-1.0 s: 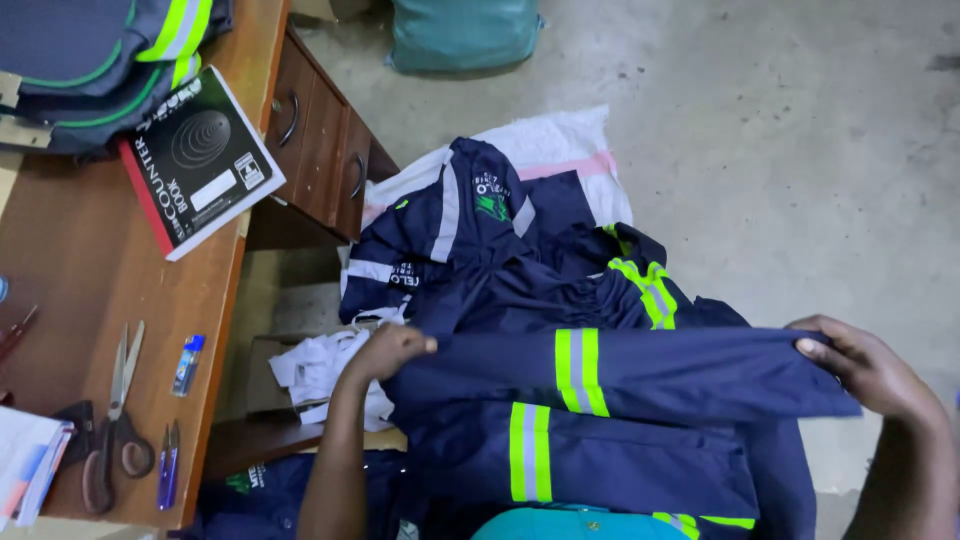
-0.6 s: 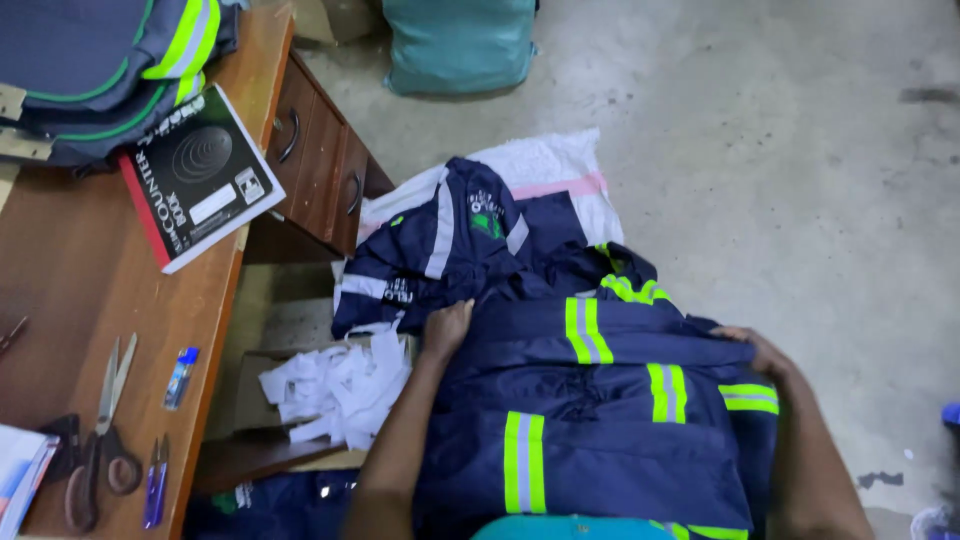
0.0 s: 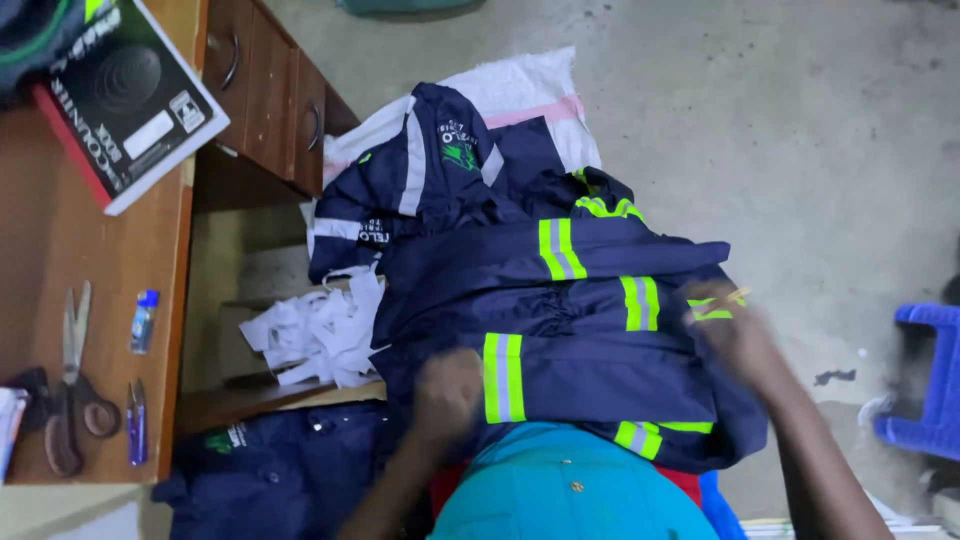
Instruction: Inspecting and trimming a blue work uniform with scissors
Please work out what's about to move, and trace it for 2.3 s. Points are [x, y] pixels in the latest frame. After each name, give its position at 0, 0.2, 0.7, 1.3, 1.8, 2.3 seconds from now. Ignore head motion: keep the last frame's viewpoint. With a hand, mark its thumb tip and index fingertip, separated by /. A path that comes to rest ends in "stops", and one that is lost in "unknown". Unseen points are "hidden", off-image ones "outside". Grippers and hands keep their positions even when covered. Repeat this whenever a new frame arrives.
navy work uniform with neon yellow reflective stripes: [558, 322] [555, 330] [555, 338] [565, 345] [543, 339] [546, 345]
left hand: [476, 367]/[474, 372] [502, 434]/[499, 396] [432, 422]/[455, 408] [430, 359]/[437, 356] [440, 345]/[438, 334] [397, 416]/[394, 413]
right hand: [709, 325]/[692, 297] [624, 452]/[609, 390] [736, 453]/[705, 452] [670, 368]/[662, 348] [630, 345]/[622, 337] [496, 401]/[480, 350]

